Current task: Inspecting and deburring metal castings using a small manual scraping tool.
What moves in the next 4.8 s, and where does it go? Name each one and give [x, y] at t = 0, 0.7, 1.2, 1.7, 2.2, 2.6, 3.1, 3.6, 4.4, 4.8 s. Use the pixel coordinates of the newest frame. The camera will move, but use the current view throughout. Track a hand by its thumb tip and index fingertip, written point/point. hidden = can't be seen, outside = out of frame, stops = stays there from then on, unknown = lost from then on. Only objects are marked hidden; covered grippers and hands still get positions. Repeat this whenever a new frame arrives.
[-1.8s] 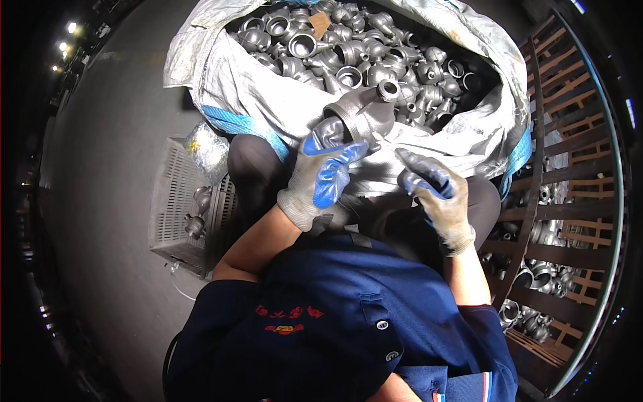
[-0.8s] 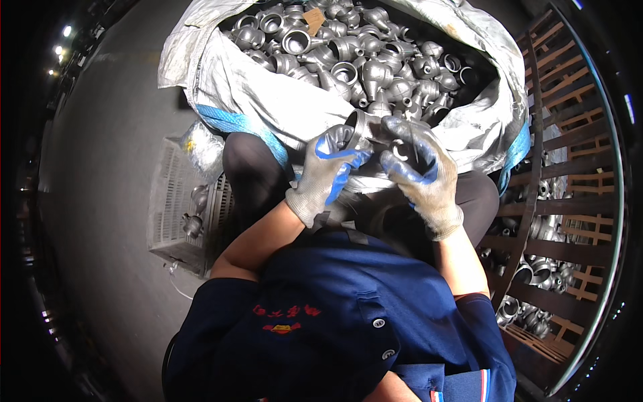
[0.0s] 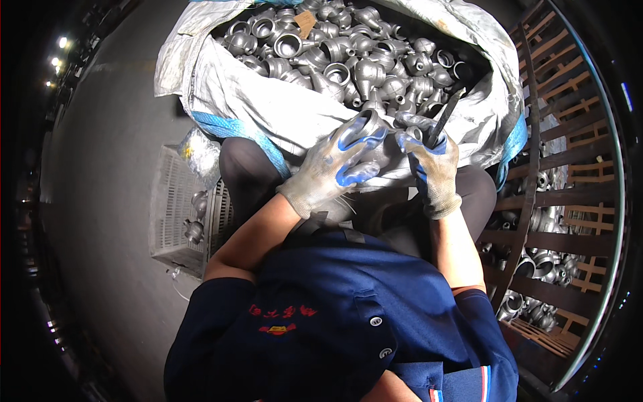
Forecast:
flat metal scraping tool: [443, 119] [431, 129] [449, 131] [446, 124] [445, 126] [439, 115] [440, 111] [533, 108] [466, 82] [435, 74]
round grey metal casting: [380, 141] [379, 124] [376, 130] [392, 125] [378, 127] [373, 130] [365, 132] [482, 102] hidden hidden
left hand: [373, 167]/[377, 130] [333, 129]/[343, 112] [369, 139]/[351, 98] [329, 121]/[323, 93] [328, 112]/[340, 108] [319, 107]/[337, 113] [316, 111]/[330, 124] [339, 117]/[357, 110] [322, 63]/[314, 63] [330, 77]/[317, 65]
right hand: [401, 137]/[405, 121] [434, 127]/[426, 117] [405, 139]/[413, 121] [446, 126]/[437, 113] [425, 124]/[419, 121] [416, 134]/[409, 119] [419, 124]/[412, 124] [539, 75]/[529, 68] unknown

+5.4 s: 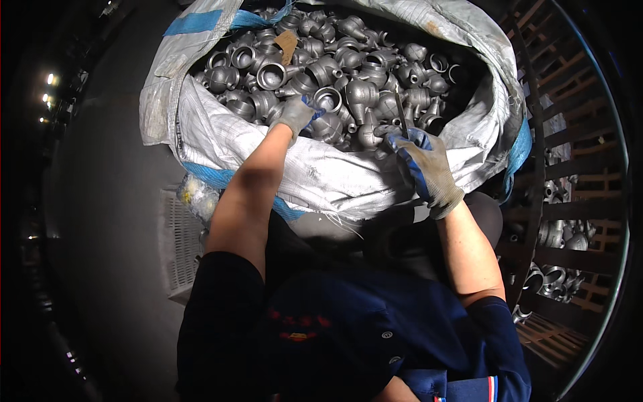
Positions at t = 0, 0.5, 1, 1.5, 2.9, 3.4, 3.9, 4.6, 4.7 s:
flat metal scraping tool: [402, 119] [411, 120] [406, 107] [410, 122] [401, 142] [418, 129] stops
round grey metal casting: [325, 127] [322, 118] [352, 102] [376, 133] [338, 136] [346, 137] [350, 135] [350, 141] [350, 142]
left hand: [318, 111]/[314, 104] [305, 91]/[300, 87] [306, 97]/[305, 83] [363, 175]/[359, 157] [302, 122]/[325, 105] [300, 126]/[310, 114] [305, 131]/[312, 114] stops
right hand: [394, 139]/[393, 143] [399, 132]/[394, 136] [406, 118]/[390, 119] [412, 125]/[392, 120] [366, 172]/[373, 142] [398, 149]/[390, 133] [403, 156]/[395, 135] [414, 138]/[396, 131] [411, 140]/[394, 133]

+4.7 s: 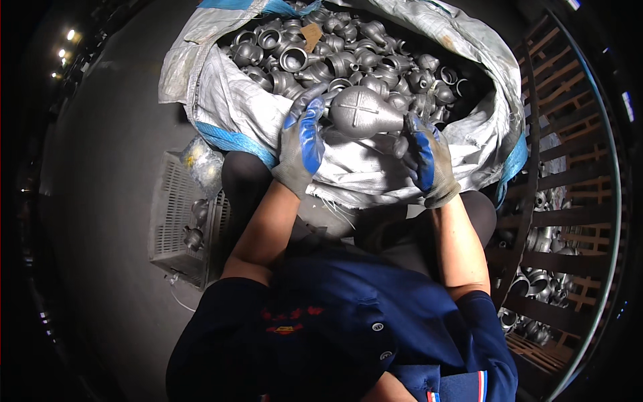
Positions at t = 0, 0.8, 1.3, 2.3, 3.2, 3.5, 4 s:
flat metal scraping tool: [425, 116] [430, 104] [438, 98] [454, 86] [424, 98] [413, 95] [445, 96]
round grey metal casting: hidden hidden hidden [412, 134] [370, 146] [371, 145] [353, 124]
left hand: [322, 102]/[332, 88] [328, 103]/[338, 104] [367, 99]/[374, 94] [406, 134]/[407, 125] [357, 142]/[358, 106] [385, 163]/[366, 110] [339, 125]/[336, 95]

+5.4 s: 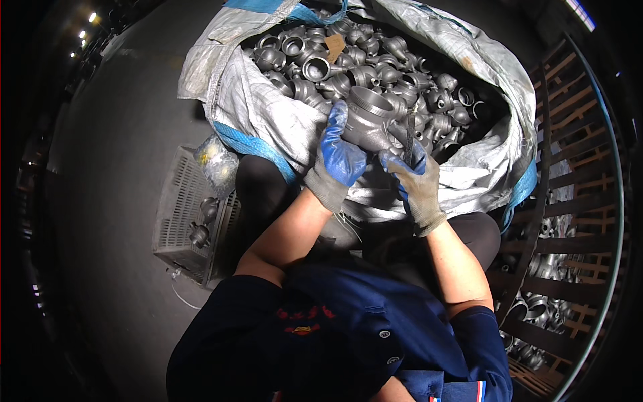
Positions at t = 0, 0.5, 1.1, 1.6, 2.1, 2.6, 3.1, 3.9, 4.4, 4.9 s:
flat metal scraping tool: [410, 139] [433, 133] [437, 129] [439, 129] [444, 130] [437, 123] hidden hidden [403, 158] [386, 143]
round grey metal casting: [368, 121] [367, 121] [374, 120] [375, 122] [376, 136] [374, 138] hidden hidden hidden hidden
left hand: [336, 105]/[365, 101] [331, 103]/[354, 93] [347, 114]/[350, 82] [337, 108]/[346, 88] [342, 118]/[350, 112] [341, 114]/[350, 116] [331, 113]/[345, 117] [293, 133]/[305, 121] [194, 184]/[192, 179] [205, 151]/[205, 144]
right hand: [384, 157]/[394, 134] [401, 153]/[409, 129] [416, 146]/[414, 146] [424, 142]/[416, 147] [434, 134]/[423, 149] [413, 139]/[409, 135] unknown

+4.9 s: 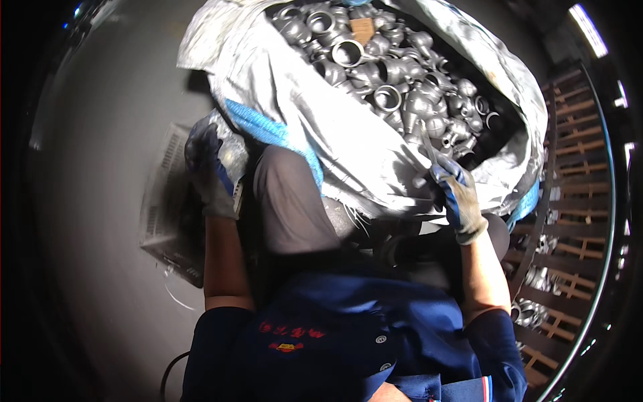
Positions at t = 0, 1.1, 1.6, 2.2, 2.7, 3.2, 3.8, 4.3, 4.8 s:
flat metal scraping tool: [430, 153] [506, 158] [505, 148] [503, 149] [512, 156] [513, 169] [492, 164] [496, 160] [486, 162]
round grey metal casting: hidden [387, 75] [430, 83] [450, 154] [450, 162] [445, 160] [436, 155] [435, 166] [435, 182]
left hand: [214, 135]/[212, 126] [383, 66]/[369, 68] [417, 85]/[418, 82] [421, 153]/[429, 139] [404, 139]/[410, 127] [400, 147]/[411, 146] [408, 126]/[434, 129] [407, 159]/[408, 146] [423, 189]/[432, 174]
right hand: [438, 166]/[428, 156] [506, 180]/[490, 161] [501, 167]/[488, 150] [494, 159]/[488, 147] [487, 164]/[486, 154] [474, 177]/[487, 163] [470, 187]/[475, 161] [464, 178]/[473, 161] [466, 184]/[483, 151]

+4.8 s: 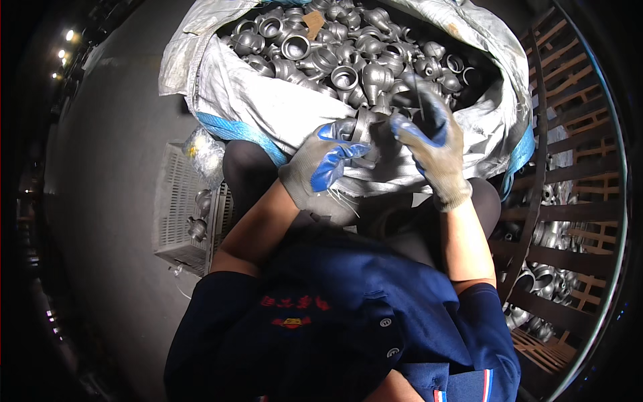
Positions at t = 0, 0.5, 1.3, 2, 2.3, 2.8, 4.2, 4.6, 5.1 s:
flat metal scraping tool: [418, 100] [385, 119] [374, 130] [373, 132] [420, 128] [432, 101] [460, 120] [457, 101] [446, 102]
round grey metal casting: [374, 138] [342, 93] [344, 93] [345, 94] [342, 107] [359, 119] [404, 114] [385, 113] [377, 117]
left hand: [359, 147]/[371, 131] [321, 131]/[337, 104] [338, 134]/[337, 111] [339, 137]/[336, 110] [328, 112]/[333, 99] [345, 134]/[348, 116] [340, 112]/[362, 103] [337, 109]/[346, 95] [329, 101]/[342, 96]
right hand: [399, 129]/[414, 91] [396, 149]/[394, 123] [392, 164]/[384, 139] [392, 153]/[385, 132] [417, 145]/[408, 115] [413, 130]/[419, 105] [459, 112]/[446, 99] [433, 118]/[427, 111] [426, 121]/[422, 110]

